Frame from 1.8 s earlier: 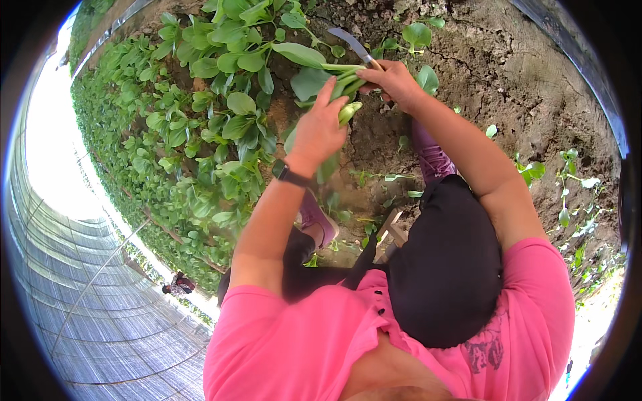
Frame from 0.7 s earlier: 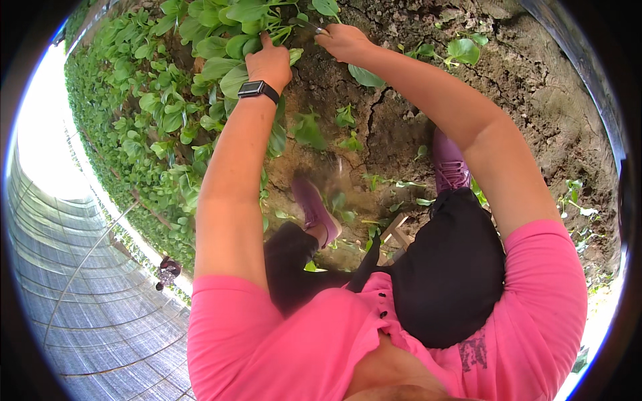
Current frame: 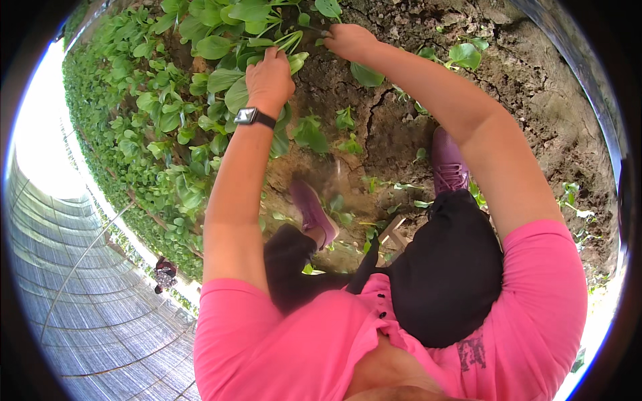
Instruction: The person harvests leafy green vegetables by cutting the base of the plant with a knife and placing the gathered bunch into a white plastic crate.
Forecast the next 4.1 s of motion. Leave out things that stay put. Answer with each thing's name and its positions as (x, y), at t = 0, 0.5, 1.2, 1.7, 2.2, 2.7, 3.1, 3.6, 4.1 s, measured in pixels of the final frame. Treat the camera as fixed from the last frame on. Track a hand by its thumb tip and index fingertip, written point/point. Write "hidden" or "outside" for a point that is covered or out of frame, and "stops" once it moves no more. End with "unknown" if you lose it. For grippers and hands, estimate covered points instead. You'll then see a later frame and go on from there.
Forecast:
curved knife with wooden handle: (322, 33) (369, 22) (331, 20) (312, 13) (314, 21) (349, 8) (335, 39) (338, 24) (300, 25)
bunch of bok choy: (259, 84) (302, 118) (262, 16) (236, 30) (238, 42) (276, 80) (317, 128) (301, 100) (235, 55)
left hand: (280, 74)/(280, 55) (311, 101)/(310, 66) (285, 22)/(297, 16) (254, 31)/(265, 18) (261, 38)/(269, 21) (304, 82)/(324, 54) (311, 83)/(334, 85) (317, 85)/(318, 60) (255, 56)/(258, 46)
right hand: (328, 44)/(330, 41) (364, 46)/(361, 37) (330, 32)/(337, 44) (311, 22)/(315, 35) (316, 35)/(324, 38) (344, 25)/(342, 22) (346, 74)/(344, 72) (335, 47)/(346, 50) (302, 33)/(312, 37)

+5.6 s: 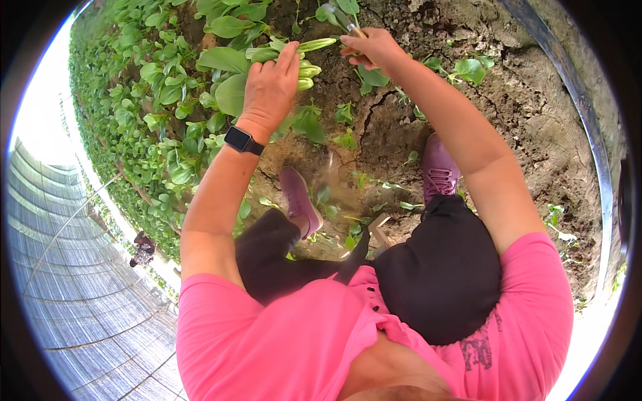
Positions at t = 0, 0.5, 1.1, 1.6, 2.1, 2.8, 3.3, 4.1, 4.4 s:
curved knife with wooden handle: (346, 23) (386, 18) (320, 43) (341, 34) (304, 32) (281, 31) (288, 37) (313, 7) (320, 15)
bunch of bok choy: (259, 80) (286, 105) (309, 117) (300, 111) (229, 49) (230, 63) (223, 71) (251, 88) (273, 128)
left hand: (283, 79)/(295, 54) (301, 97)/(308, 64) (315, 77)/(325, 76) (322, 99)/(331, 81) (241, 54)/(250, 42) (245, 62)/(249, 52) (243, 69)/(246, 51) (273, 95)/(280, 60) (284, 123)/(285, 85)
right hand: (344, 40)/(347, 42) (374, 30)/(368, 30) (334, 71)/(331, 66) (353, 70)/(347, 64) (308, 48)/(320, 52) (281, 37)/(292, 50) (288, 55)/(296, 58) (314, 33)/(315, 27) (320, 36)/(323, 31)

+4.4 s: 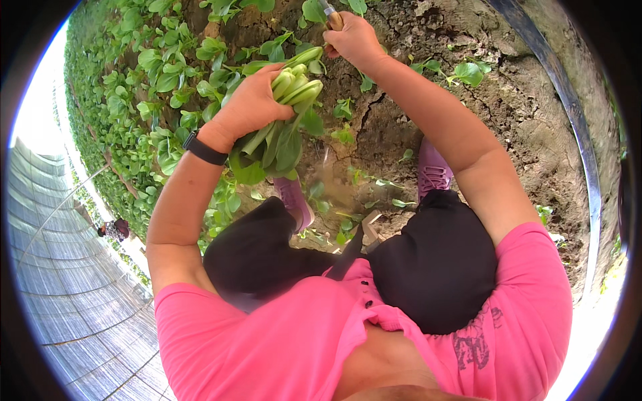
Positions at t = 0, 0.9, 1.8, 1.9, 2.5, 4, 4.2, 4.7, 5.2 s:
curved knife with wooden handle: (329, 11) (315, 83) (299, 80) (292, 82) (288, 86) (287, 97) (301, 103) (319, 100) (332, 96)
bunch of bok choy: (276, 115) (292, 143) (244, 111) (243, 112) (238, 126) (291, 154) (301, 162) (316, 169) (292, 150)
left hand: (288, 110)/(291, 74) (296, 131)/(309, 106) (265, 115)/(275, 105) (260, 116)/(268, 107) (252, 126)/(261, 107) (286, 128)/(297, 121) (291, 143)/(308, 134) (322, 163)/(330, 141) (303, 152)/(316, 118)
right hand: (327, 31)/(331, 26) (328, 116)/(326, 108) (300, 88)/(316, 94) (294, 88)/(311, 95) (295, 88)/(307, 102) (299, 122)/(301, 120) (305, 129)/(309, 126) (327, 123)/(332, 119) (336, 103)/(350, 103)

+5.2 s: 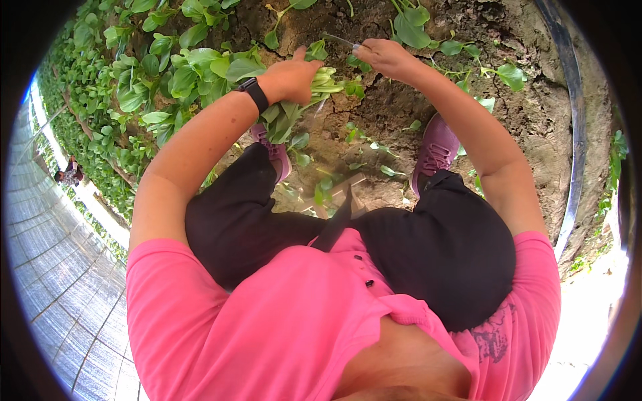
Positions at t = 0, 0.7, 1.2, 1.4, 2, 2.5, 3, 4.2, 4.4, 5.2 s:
curved knife with wooden handle: (349, 43) (351, 40) (350, 25) (341, 28) (337, 38) (236, 41) (254, 54) (231, 49) (226, 56) (234, 59)
bunch of bok choy: (286, 92) (272, 90) (287, 92) (303, 88) (296, 105) (208, 91) (214, 101) (187, 97) (192, 110) (189, 113)
left hand: (300, 98)/(323, 62) (283, 93)/(302, 64) (293, 93)/(314, 45) (306, 81)/(321, 47) (302, 95)/(321, 65) (217, 100)/(233, 71) (226, 102)/(231, 81) (200, 100)/(205, 87) (208, 107)/(211, 92) (208, 109)/(210, 98)
right hand: (354, 52)/(365, 56) (351, 55)/(360, 54) (351, 55)/(347, 44) (342, 64)/(338, 55) (340, 67)/(337, 62) (244, 53)/(260, 46) (256, 60)/(273, 56) (231, 56)/(251, 60) (230, 61)/(250, 67) (237, 64)/(252, 60)

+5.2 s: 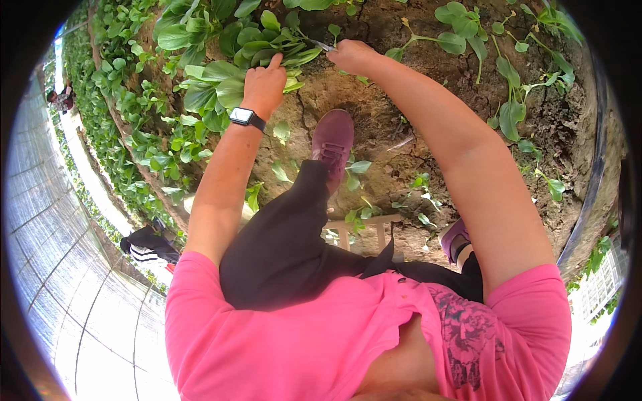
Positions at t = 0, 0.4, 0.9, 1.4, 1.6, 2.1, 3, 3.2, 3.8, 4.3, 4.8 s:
curved knife with wooden handle: (324, 46) (325, 31) (357, 21) (366, 66) (217, 155) (134, 238) (175, 203) (178, 196) (182, 176) (188, 179) (193, 169)
bunch of bok choy: (246, 82) (249, 88) (280, 101) (291, 98) (264, 140) (198, 243) (219, 312) (220, 286) (218, 261) (245, 320) (276, 298)
left hand: (271, 87)/(278, 76) (271, 93)/(277, 80) (303, 111)/(310, 78) (269, 89)/(279, 54) (203, 106)/(248, 65) (178, 246)/(166, 225) (208, 312)/(207, 309) (200, 283)/(200, 283) (211, 266)/(211, 265) (238, 323)/(237, 321) (272, 294)/(273, 298)
right hand: (328, 54)/(341, 58) (321, 48)/(330, 47) (352, 31)/(353, 32) (254, 75)/(299, 63) (183, 103)/(219, 97) (155, 247)/(158, 229) (189, 213)/(196, 201) (191, 206)/(198, 193) (196, 183)/(203, 174) (201, 186)/(208, 180) (205, 177)/(211, 169)

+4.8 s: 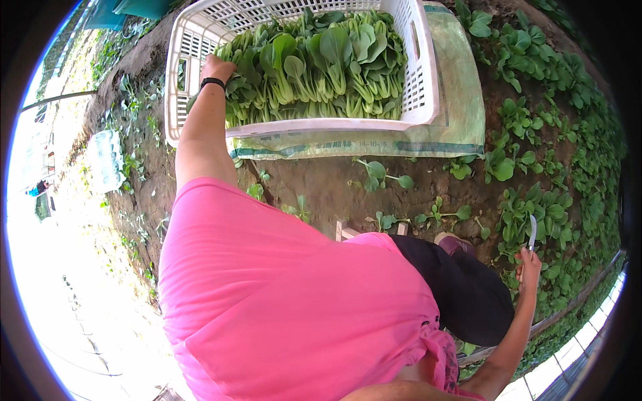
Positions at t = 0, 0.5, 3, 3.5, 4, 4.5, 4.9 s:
curved knife with wooden handle: (532, 242) (534, 244) (494, 277) (492, 257) (493, 249) (495, 258) (495, 266)
bunch of bok choy: (221, 72) (236, 65) hidden hidden hidden hidden hidden
small bok choy plant: hidden hidden (508, 238) (508, 238) (505, 235) (506, 243) (492, 256)
left hand: (234, 68)/(217, 64) (246, 71)/(232, 64) (516, 263)/(521, 263) (501, 240)/(505, 241) (498, 239)/(503, 235) (501, 249)/(504, 243) (498, 261)/(498, 259)
right hand: (525, 248)/(523, 254) (527, 250)/(525, 257) (490, 274)/(481, 276) (490, 257)/(482, 256) (491, 251)/(484, 249) (493, 256)/(487, 253) (489, 266)/(487, 264)

